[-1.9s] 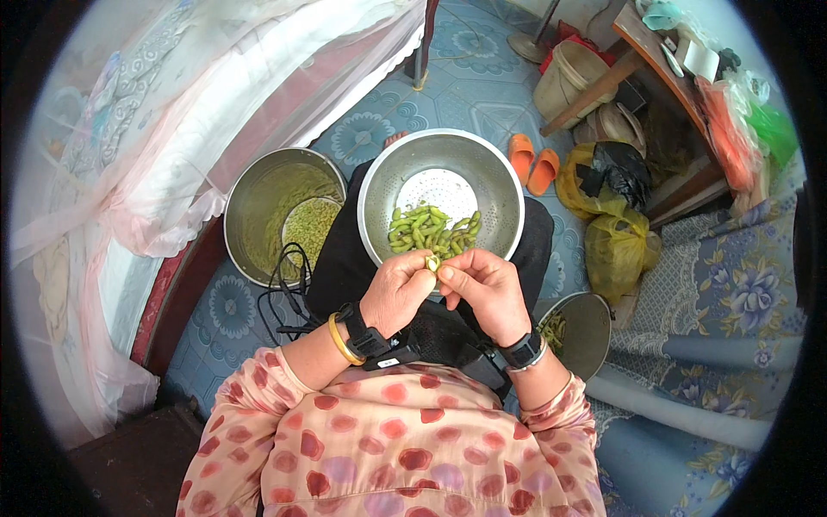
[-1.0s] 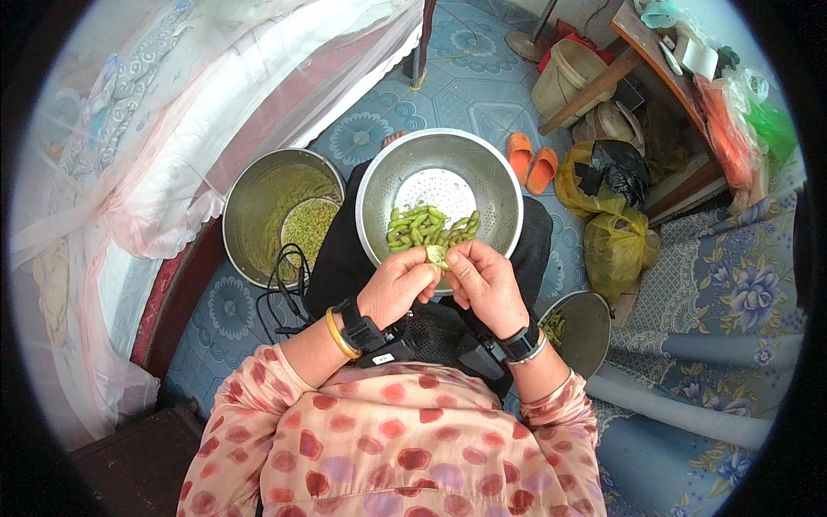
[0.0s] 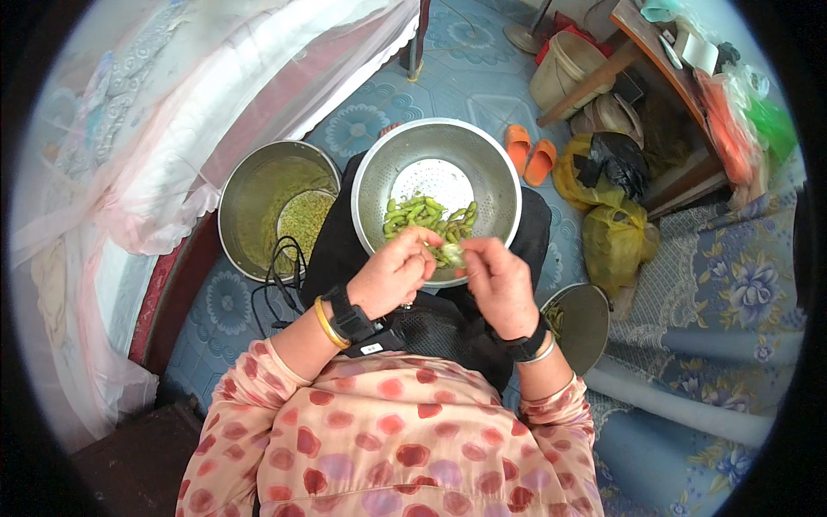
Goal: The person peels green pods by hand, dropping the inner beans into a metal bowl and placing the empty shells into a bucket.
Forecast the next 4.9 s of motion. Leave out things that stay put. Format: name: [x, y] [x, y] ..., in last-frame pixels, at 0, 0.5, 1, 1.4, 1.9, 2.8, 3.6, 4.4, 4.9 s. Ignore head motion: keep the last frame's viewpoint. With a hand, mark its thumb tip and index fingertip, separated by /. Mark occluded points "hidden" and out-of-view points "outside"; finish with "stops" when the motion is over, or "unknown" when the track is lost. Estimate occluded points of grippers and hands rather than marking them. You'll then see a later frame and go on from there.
green soybean pod: [451, 252] [579, 322] hidden hidden hidden hidden hidden hidden hidden
left hand: [423, 262]/[440, 247] [396, 217]/[413, 226] [387, 237]/[397, 226] [386, 227]/[392, 226] [387, 230]/[393, 229] [389, 227]/[406, 228] [411, 230]/[417, 250] [407, 243]/[413, 255] [408, 245]/[414, 254]
right hand: [469, 261]/[467, 251] [590, 316]/[585, 313] [469, 265]/[469, 258] [439, 241]/[436, 243] [435, 242]/[433, 241] [443, 211]/[446, 202] [432, 238]/[436, 225] [423, 256]/[427, 249] [420, 255]/[424, 253]

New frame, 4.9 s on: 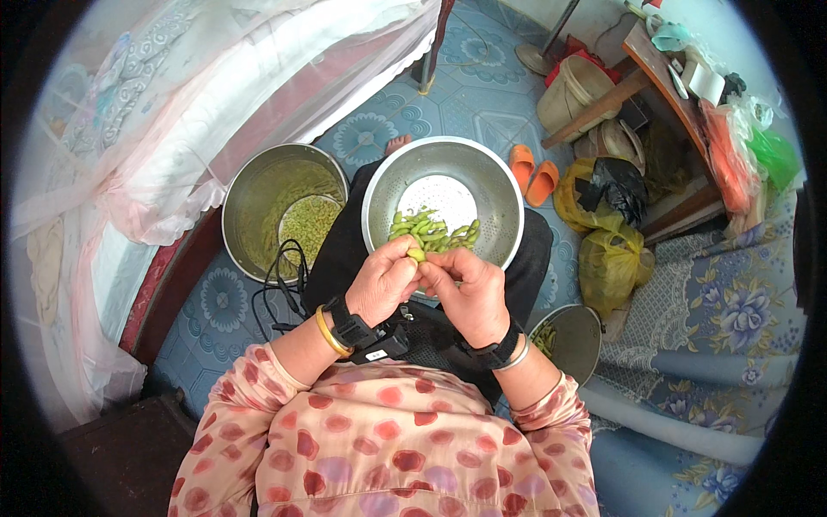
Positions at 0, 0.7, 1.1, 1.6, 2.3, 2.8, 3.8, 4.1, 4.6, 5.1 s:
green soybean pod: [416, 255] [430, 263] [427, 260] [422, 264] [423, 262] [435, 262] [570, 300] hidden hidden hidden
handful of shelled beans: hidden hidden hidden hidden hidden hidden [332, 209] [295, 197] hidden hidden
left hand: [415, 258]/[420, 267] [424, 255]/[422, 267] [422, 264]/[422, 277] [418, 271]/[426, 277] [416, 268]/[421, 278] [436, 274]/[435, 282] [324, 191]/[344, 192] [283, 178]/[302, 175] [270, 173]/[287, 170] [401, 246]/[418, 255]
right hand: [426, 268]/[430, 267] [434, 272]/[436, 260] [435, 276]/[439, 260] [433, 281]/[436, 266] [430, 273]/[428, 269] [449, 260]/[440, 265] [575, 308]/[574, 300] [577, 341]/[579, 332] [482, 271]/[480, 262] [447, 239]/[446, 240]

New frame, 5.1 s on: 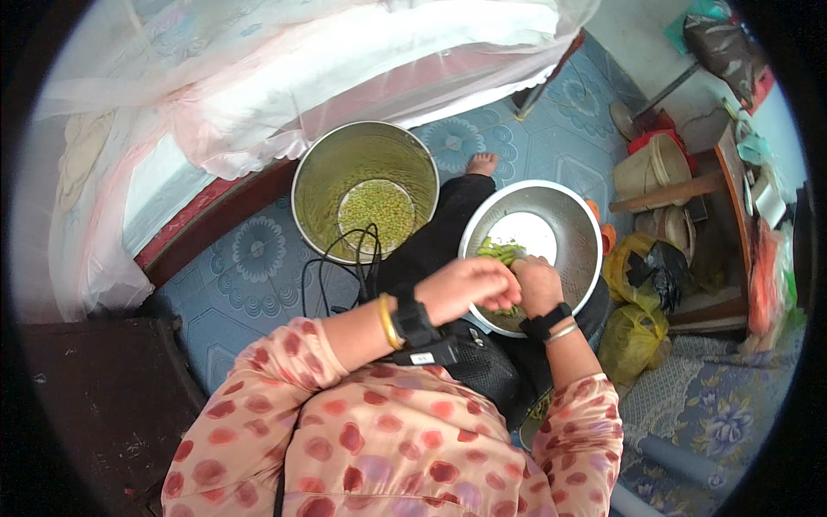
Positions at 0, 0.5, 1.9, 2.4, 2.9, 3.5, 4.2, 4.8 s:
green soybean pod: hidden [525, 274] [517, 302] [510, 295] [517, 300] [519, 302] [507, 297] [503, 306]
left hand: [503, 277]/[513, 289] [508, 297]/[511, 310] [510, 309]/[509, 322] [501, 300]/[503, 315] [510, 305]/[509, 320] [523, 310]/[517, 316] [502, 307]/[502, 300] [494, 306]/[503, 311]
right hand: [521, 275]/[520, 275] [527, 276]/[529, 274] [521, 324]/[533, 313] [514, 316]/[524, 310] [531, 310]/[525, 311] [531, 309]/[531, 310] [519, 307]/[521, 305] [511, 318]/[517, 313]

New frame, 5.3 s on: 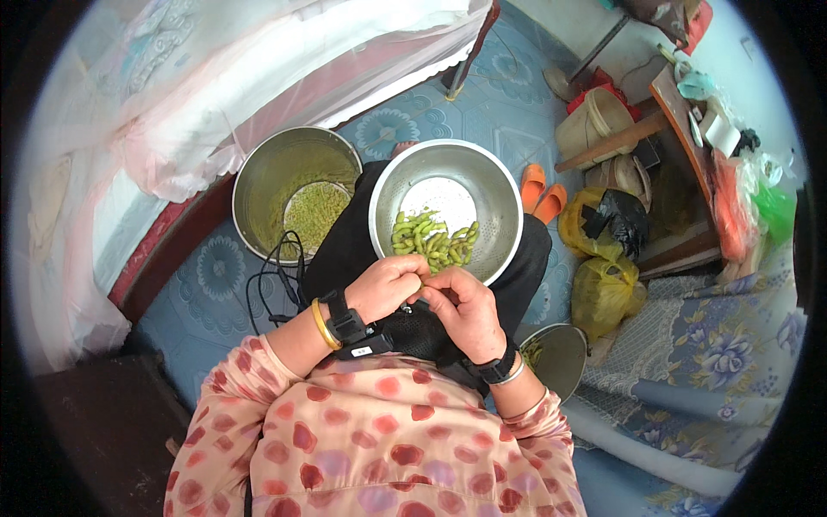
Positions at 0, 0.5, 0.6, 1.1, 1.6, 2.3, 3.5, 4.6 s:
green soybean pod: [459, 273] [492, 279] [533, 287] hidden hidden hidden hidden hidden
green soybean pod: hidden hidden hidden hidden hidden [437, 232] [411, 250] [416, 243]
left hand: [416, 282]/[426, 286] [409, 271]/[422, 277] [400, 262]/[415, 267] [385, 257]/[393, 256] [383, 255]/[391, 255] [387, 246]/[396, 250] [406, 258]/[409, 267] [412, 249]/[417, 257]
right hand: [426, 294]/[432, 286] [500, 296]/[502, 285] [540, 304]/[543, 295] [555, 329]/[556, 324] [426, 245]/[423, 233] [441, 234]/[442, 230] [423, 271]/[429, 255] [426, 258]/[424, 252]

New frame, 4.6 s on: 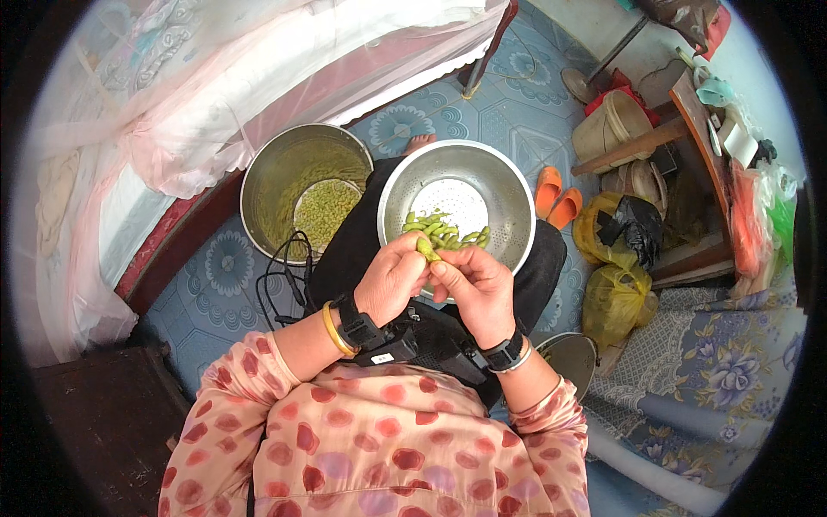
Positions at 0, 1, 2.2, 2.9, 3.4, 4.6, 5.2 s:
green soybean pod: [426, 251] [438, 259] [428, 276] [439, 271] [442, 267] [457, 253] [458, 261]
left hand: [422, 257]/[428, 265] [438, 266]/[438, 272] [433, 285]/[434, 281] [438, 281]/[442, 261] [432, 274]/[433, 254] [422, 263]/[431, 264] [449, 279]/[444, 284]
right hand: [436, 267]/[435, 260] [459, 259]/[449, 263] [440, 290]/[442, 279] [450, 287]/[447, 279] [449, 284]/[447, 274] [461, 269]/[458, 263] [457, 272]/[454, 274]

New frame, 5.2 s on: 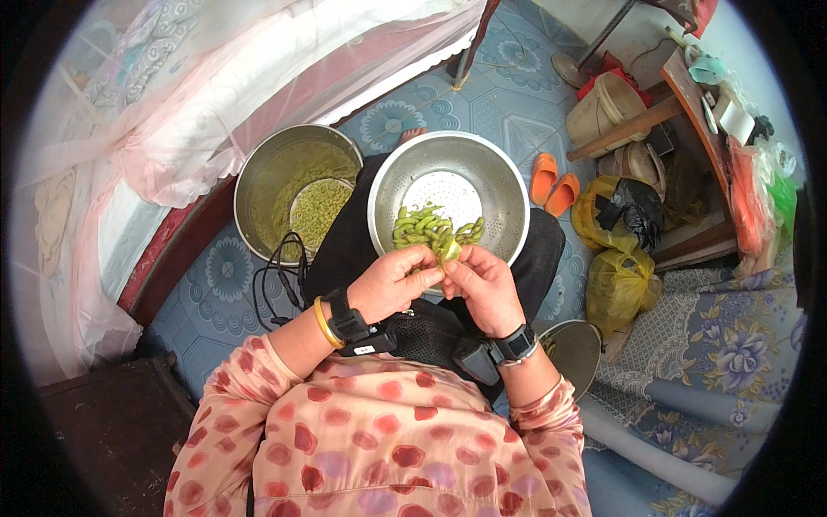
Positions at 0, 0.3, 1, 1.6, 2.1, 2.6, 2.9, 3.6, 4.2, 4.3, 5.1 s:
green soybean pod: [450, 253] [452, 259] [465, 273] hidden hidden hidden hidden hidden hidden hidden hidden
green soybean pod: hidden hidden hidden hidden hidden hidden [424, 239] [423, 251] [420, 265] [423, 263] [423, 255]
left hand: [441, 272]/[437, 278] [435, 269]/[435, 281] [427, 266]/[438, 268] [293, 176]/[306, 174] [299, 174]/[315, 168] [353, 201]/[370, 199] [406, 241]/[415, 233] [416, 254]/[419, 255] [411, 256]/[410, 273] [413, 255]/[412, 273] [420, 261]/[423, 272]
right hand: [450, 264]/[447, 266] [448, 269]/[446, 266] [475, 279]/[470, 268] [578, 361]/[573, 356] [488, 272]/[488, 265] [435, 239]/[445, 235] [430, 249]/[432, 246] [422, 271]/[430, 257] [429, 276]/[438, 264] stops

